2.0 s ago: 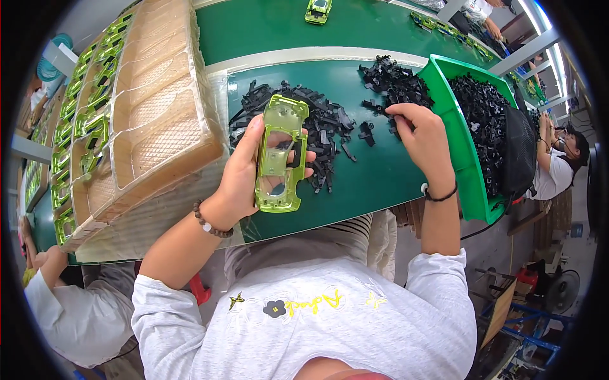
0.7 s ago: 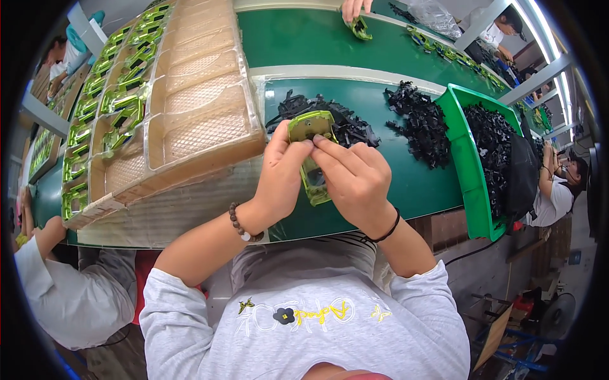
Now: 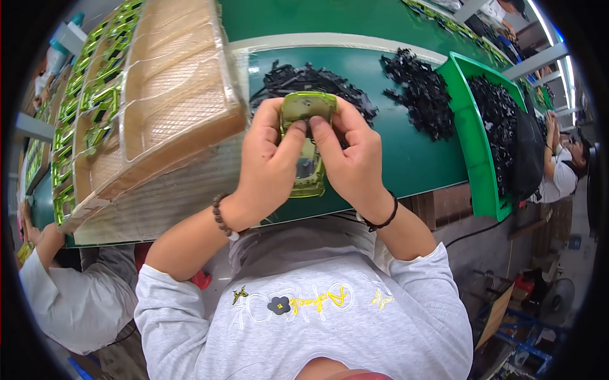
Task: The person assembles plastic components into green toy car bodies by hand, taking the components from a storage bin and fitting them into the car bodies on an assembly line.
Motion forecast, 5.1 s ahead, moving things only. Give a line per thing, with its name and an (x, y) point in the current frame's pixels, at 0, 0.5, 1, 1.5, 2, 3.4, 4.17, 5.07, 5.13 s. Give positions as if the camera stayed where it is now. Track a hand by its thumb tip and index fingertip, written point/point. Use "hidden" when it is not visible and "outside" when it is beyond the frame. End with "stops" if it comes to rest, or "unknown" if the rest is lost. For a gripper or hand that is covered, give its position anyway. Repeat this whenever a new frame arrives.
green toy car body: (306, 144) (307, 133) (283, 139) (283, 148) (290, 138) (281, 130) (297, 145) (290, 164) (292, 166)
small black plastic insert: (307, 127) (309, 125) (319, 130) (317, 132) (320, 133) (325, 133) hidden hidden hidden
thin black plastic strip: hidden hidden hidden (386, 129) hidden (327, 98) hidden (316, 97) (316, 99)
left hand: (301, 120)/(304, 106) (299, 113)/(301, 97) (311, 120)/(315, 102) (311, 122)/(315, 104) (310, 122)/(312, 106) (312, 124)/(314, 106) (314, 126)/(314, 116) stops
right hand: (319, 119)/(321, 97) (378, 143)/(378, 129) (397, 149)/(382, 139) (401, 132)/(390, 127) (348, 120)/(332, 100) (320, 116)/(305, 97) (317, 108)/(310, 92) (342, 126)/(332, 97) (341, 121)/(333, 95)

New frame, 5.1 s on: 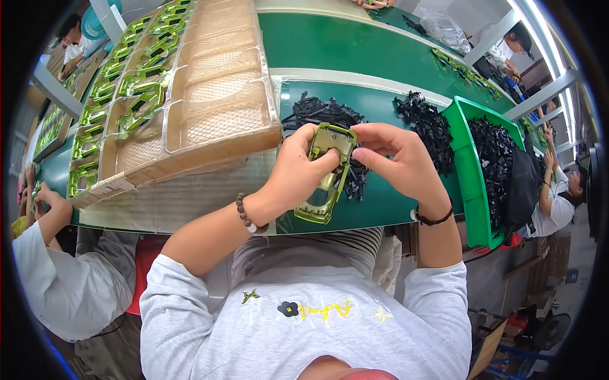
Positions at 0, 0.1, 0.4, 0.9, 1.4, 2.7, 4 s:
green toy car body: (325, 173) (326, 175) (327, 178) (332, 34) (307, 31) (307, 31) hidden
green toy car body: (141, 107) (141, 107) (141, 107) (141, 107) (136, 116) (333, 161) (330, 158)
small black plastic insert: hidden hidden hidden hidden hidden (398, 178) (328, 161)
left hand: (338, 152)/(335, 143) (337, 154)/(335, 143) (337, 158)/(333, 146) (157, 129)/(155, 104) (135, 141)/(120, 116) (312, 121)/(345, 125) (298, 121)/(342, 141)
right hand: (358, 155)/(352, 130) (357, 151)/(352, 129) (343, 137)/(338, 128) (364, 37)/(363, 36) (319, 43)/(319, 44) (399, 176)/(404, 168) (343, 178)/(341, 164)

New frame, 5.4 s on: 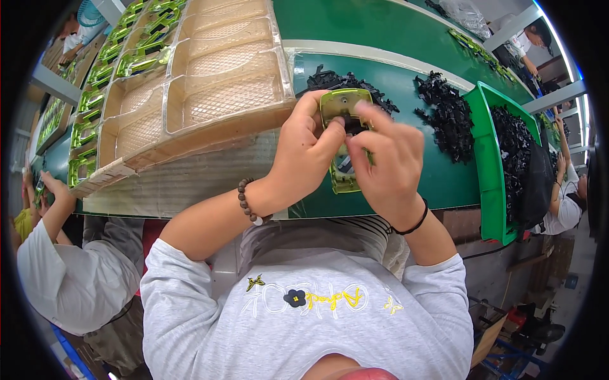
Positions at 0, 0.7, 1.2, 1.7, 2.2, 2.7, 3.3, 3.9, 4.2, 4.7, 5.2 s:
green toy car body: (346, 141) (352, 144) (336, 151) (342, 158) (348, 159) (347, 163) (351, 169) (321, 11) (331, 7) stops
green toy car body: (141, 60) (141, 60) (141, 60) (141, 60) (141, 60) (141, 60) (141, 60) (153, 54) (239, 59) (355, 143) (361, 125)
small black plastic insert: (351, 124) (352, 129) (345, 136) (352, 147) (358, 150) (355, 149) (350, 148) hidden hidden hidden hidden
thin black plastic strip: hidden hidden hidden (387, 103) (367, 114) (342, 111) (361, 112) hidden hidden hidden hidden
left hand: (342, 121)/(344, 99) (346, 128)/(347, 106) (342, 129)/(345, 112) (347, 137)/(348, 121) (348, 138)/(350, 121) (352, 140)/(348, 121) (342, 153)/(332, 110) (133, 78)/(138, 61) (193, 82)/(209, 63) (359, 132)/(362, 109) (342, 96)/(365, 92)
right hand: (359, 146)/(365, 129) (357, 123)/(349, 107) (393, 114)/(392, 101) (399, 110)/(388, 94) (385, 124)/(377, 108) (367, 131)/(356, 113) (373, 114)/(349, 89) (338, 17)/(338, 18) (332, 26)/(322, 25) (398, 141)/(402, 119) (421, 120)/(417, 109)

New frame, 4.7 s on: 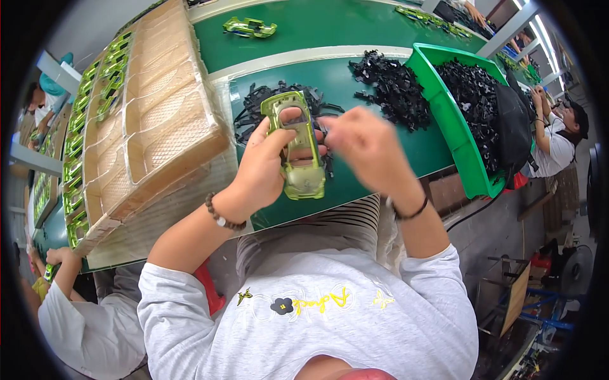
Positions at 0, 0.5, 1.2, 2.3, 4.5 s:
green toy car body: (295, 145) (289, 128) (273, 145) (283, 143) (235, 28)
green toy car body: (110, 98) (110, 98) (110, 98) (110, 98) (93, 71)
small black plastic insert: hidden (342, 91) (279, 140) (282, 129) hidden
left hand: (293, 134)/(296, 112) (265, 108)/(290, 96) (239, 102)/(298, 123) (276, 134)/(275, 116) (112, 71)/(90, 70)
right hand: (333, 131)/(335, 107) (355, 102)/(346, 93) (296, 163)/(278, 150) (286, 127)/(275, 109) (400, 102)/(398, 93)

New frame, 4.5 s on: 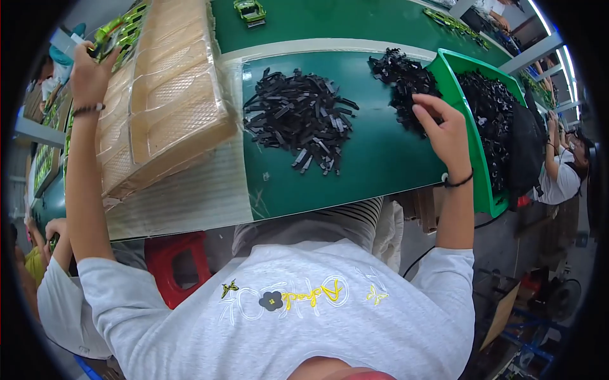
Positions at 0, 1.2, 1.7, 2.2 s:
green toy car body: (107, 43) (292, 163) (306, 152) (308, 143)
small black plastic insert: hidden hidden (406, 119) (303, 167)
left hand: (127, 44)/(104, 42) (273, 125)/(313, 122) (278, 106)/(316, 122) (293, 164)/(312, 100)
right hand: (416, 108)/(416, 97) (348, 187)/(342, 137) (417, 125)/(411, 120) (325, 175)/(315, 162)

